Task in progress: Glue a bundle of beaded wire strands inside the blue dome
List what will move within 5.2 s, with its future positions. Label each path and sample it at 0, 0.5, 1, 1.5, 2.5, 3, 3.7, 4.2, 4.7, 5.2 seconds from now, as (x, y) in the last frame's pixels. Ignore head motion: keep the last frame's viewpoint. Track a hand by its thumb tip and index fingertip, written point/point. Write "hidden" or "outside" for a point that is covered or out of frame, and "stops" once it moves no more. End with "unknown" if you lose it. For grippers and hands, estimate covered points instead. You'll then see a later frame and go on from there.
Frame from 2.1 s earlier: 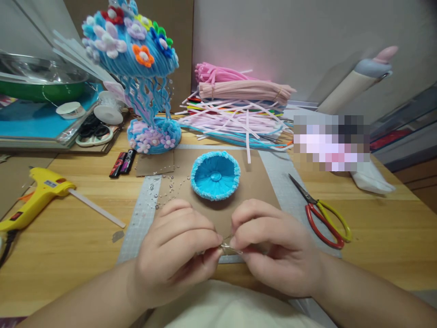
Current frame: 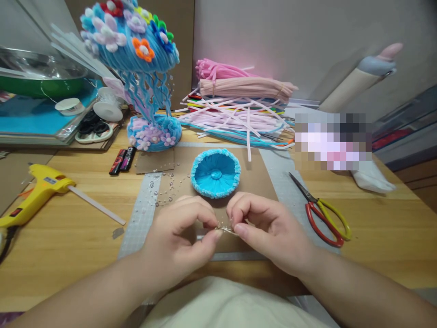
bundle of thin beaded wire strands with a small white battery case: (226, 230) (223, 232) (221, 232) (222, 234) (221, 233) (221, 234) (226, 246) (227, 245) (228, 238) (228, 233)
left hand: (218, 231)/(216, 236) (217, 234)/(219, 239) (215, 234)/(215, 238) (220, 234)/(216, 235) (219, 237)/(214, 237) (215, 235)/(213, 239) (216, 242)/(217, 247) (215, 242)/(218, 246) (217, 237)/(222, 239) (222, 230)/(228, 238)
right hand: (233, 226)/(239, 232) (228, 232)/(230, 237) (228, 233)/(231, 237) (225, 231)/(230, 234) (224, 230)/(228, 230) (224, 229)/(229, 226) (225, 244)/(230, 245) (230, 242)/(232, 242) (228, 230)/(232, 231) (225, 228)/(231, 230)

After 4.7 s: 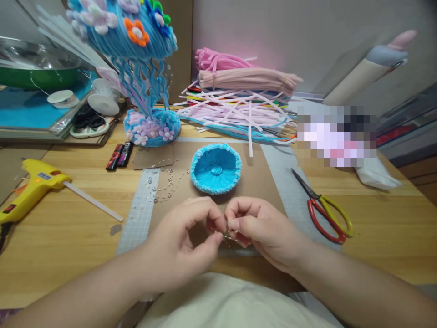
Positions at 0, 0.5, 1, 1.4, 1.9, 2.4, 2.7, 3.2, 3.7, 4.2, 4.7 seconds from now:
bundle of thin beaded wire strands with a small white battery case: (228, 235) (228, 231) (230, 229) (225, 225) (227, 229) (226, 229) (223, 229) (218, 215) (220, 216) (225, 205) (223, 204)
left hand: (217, 234)/(221, 236) (222, 227)/(228, 235) (223, 225)/(226, 233) (225, 220)/(219, 219) (227, 227)/(223, 221) (227, 227)/(220, 224) (226, 227)/(215, 224) (224, 216)/(214, 215) (223, 207)/(213, 215) (224, 215)/(220, 210) (224, 208)/(219, 210)
right hand: (228, 227)/(232, 229) (225, 225)/(231, 227) (228, 218)/(235, 222) (226, 220)/(228, 215) (231, 225)/(235, 227) (230, 221)/(234, 224) (227, 222)/(229, 224) (220, 219)/(223, 217) (225, 210)/(222, 222) (229, 204)/(228, 213) (225, 204)/(225, 212)

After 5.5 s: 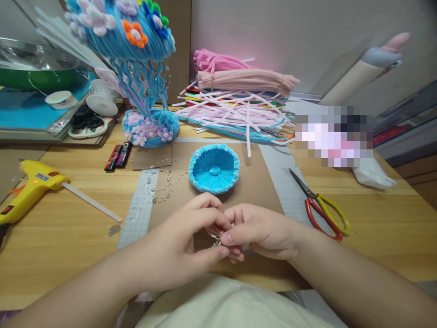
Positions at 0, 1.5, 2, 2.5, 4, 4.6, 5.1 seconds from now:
bundle of thin beaded wire strands with a small white battery case: (217, 239) (216, 212) (221, 215) (218, 211) (221, 217) (219, 213) (221, 217)
left hand: (229, 250)/(238, 244) (213, 212)/(213, 218) (215, 215)/(216, 220) (209, 214)/(214, 218) (219, 216)/(218, 221) (211, 211)/(213, 218) (212, 216)/(214, 224)
right hand: (220, 242)/(229, 245) (217, 223)/(218, 233) (222, 213)/(223, 219) (212, 234)/(218, 244) (223, 212)/(219, 224) (226, 217)/(233, 225) (221, 216)/(219, 228)

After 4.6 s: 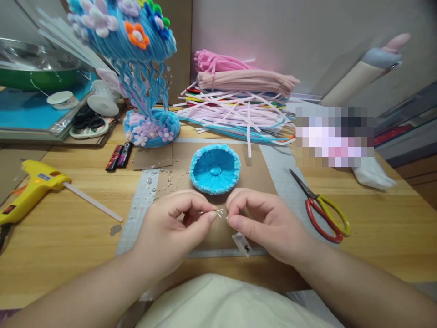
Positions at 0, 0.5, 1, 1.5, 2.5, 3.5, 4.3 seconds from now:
bundle of thin beaded wire strands with a small white battery case: (220, 213) (222, 217) (219, 219) (217, 220) (220, 208) (220, 204) (221, 202)
left hand: (212, 212)/(214, 218) (213, 216)/(215, 224) (218, 218)/(217, 220) (221, 214)/(214, 222) (223, 209)/(214, 215) (224, 211)/(212, 218) (214, 214)/(221, 207)
right hand: (227, 217)/(234, 225) (222, 216)/(220, 228) (220, 219)/(218, 240) (215, 227)/(220, 253) (222, 212)/(219, 239) (225, 206)/(220, 228) (226, 203)/(226, 227)

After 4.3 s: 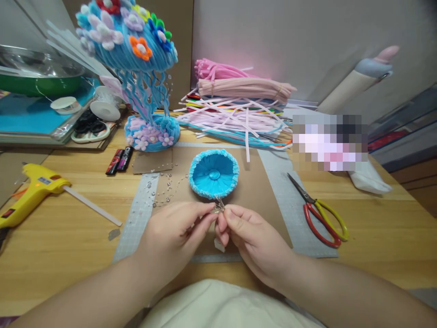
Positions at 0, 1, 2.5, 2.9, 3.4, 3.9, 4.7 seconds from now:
bundle of thin beaded wire strands with a small white battery case: (219, 207) (220, 205) (224, 208) (223, 209) (223, 210) (219, 218) (221, 221)
left hand: (212, 218)/(219, 212) (211, 215)/(219, 213) (219, 218)/(220, 218) (219, 227)/(222, 236) (217, 227)/(213, 238) (217, 215)/(215, 218) (223, 222)/(213, 231)
right hand: (224, 208)/(224, 231) (223, 207)/(220, 227) (228, 207)/(227, 230) (227, 209)/(228, 233) (224, 210)/(223, 233) (223, 215)/(222, 238) (226, 216)/(225, 240)

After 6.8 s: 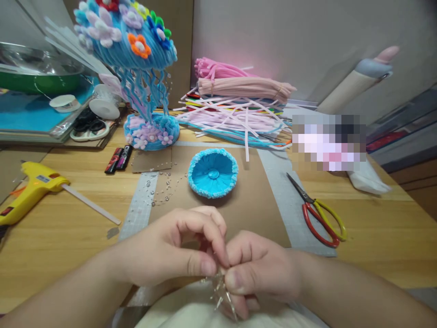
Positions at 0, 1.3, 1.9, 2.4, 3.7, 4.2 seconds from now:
bundle of thin beaded wire strands with a small white battery case: (222, 287) (217, 240) (218, 243) (213, 264) (205, 283) (219, 307)
left hand: (220, 272)/(226, 272) (217, 224)/(207, 232) (216, 233)/(206, 241) (215, 235)/(211, 248) (223, 266)/(207, 262) (225, 295)/(221, 294)
right hand: (228, 277)/(244, 316) (220, 241)/(227, 275) (224, 240)/(227, 270) (214, 254)/(226, 291) (208, 285)/(228, 314) (229, 311)/outside

